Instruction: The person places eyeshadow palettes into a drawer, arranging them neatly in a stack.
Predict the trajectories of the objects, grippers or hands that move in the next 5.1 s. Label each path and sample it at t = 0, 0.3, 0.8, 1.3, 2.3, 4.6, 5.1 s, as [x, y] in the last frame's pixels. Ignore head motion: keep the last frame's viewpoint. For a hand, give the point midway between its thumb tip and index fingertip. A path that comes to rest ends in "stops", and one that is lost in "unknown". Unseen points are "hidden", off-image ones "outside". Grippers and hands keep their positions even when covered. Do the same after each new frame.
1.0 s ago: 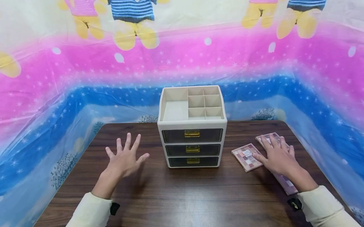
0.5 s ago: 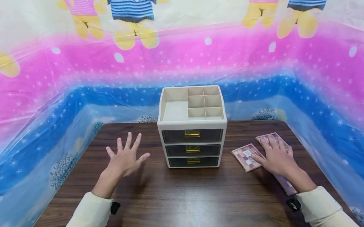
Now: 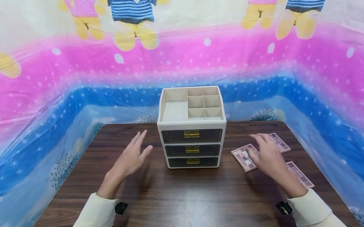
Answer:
clear top drawer with gold handle: [192, 136] [192, 136] [192, 136] [192, 135] [192, 143] [193, 156] [193, 156]
left hand: [148, 136] [151, 129] [156, 121] [159, 121] stops
right hand: [242, 140] [227, 139] [201, 136] [185, 134] [184, 144] [269, 165] [270, 166]

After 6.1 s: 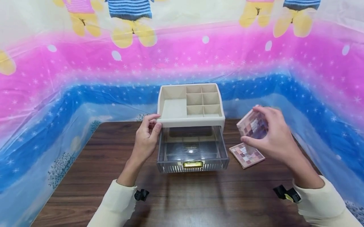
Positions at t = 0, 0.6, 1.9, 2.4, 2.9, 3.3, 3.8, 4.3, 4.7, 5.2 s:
pink eyeshadow palette: [254, 125] [208, 130] [196, 148] stops
pink eyeshadow palette: [247, 154] [247, 154] [247, 154] [247, 154] [246, 155] [246, 155] [246, 153] [245, 127] [240, 117] [209, 128]
right hand: [240, 123] [196, 132] [230, 127] [235, 138] [234, 148] [232, 149] [233, 147] [235, 123] [227, 116] [199, 131]

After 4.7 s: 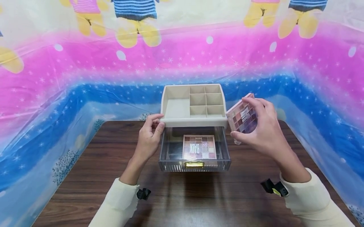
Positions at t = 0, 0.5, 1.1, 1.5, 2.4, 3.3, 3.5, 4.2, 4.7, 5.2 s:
pink eyeshadow palette: [243, 118] [213, 128] [203, 148] stops
pink eyeshadow palette: [274, 142] [274, 142] [274, 142] [274, 142] [271, 142] [271, 143] [271, 142] [267, 136] [251, 123] [219, 126]
right hand: [231, 116] [202, 131] [203, 134] [223, 126] [258, 135] [260, 139] [260, 138] [255, 133] [241, 124] [212, 129]

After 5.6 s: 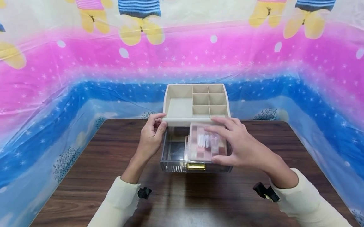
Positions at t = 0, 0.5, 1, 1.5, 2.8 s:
clear top drawer with gold handle: [196, 153] [196, 153] [196, 154] [196, 153] [196, 140]
right hand: [203, 142] [201, 157] [185, 166] [182, 166] [187, 141]

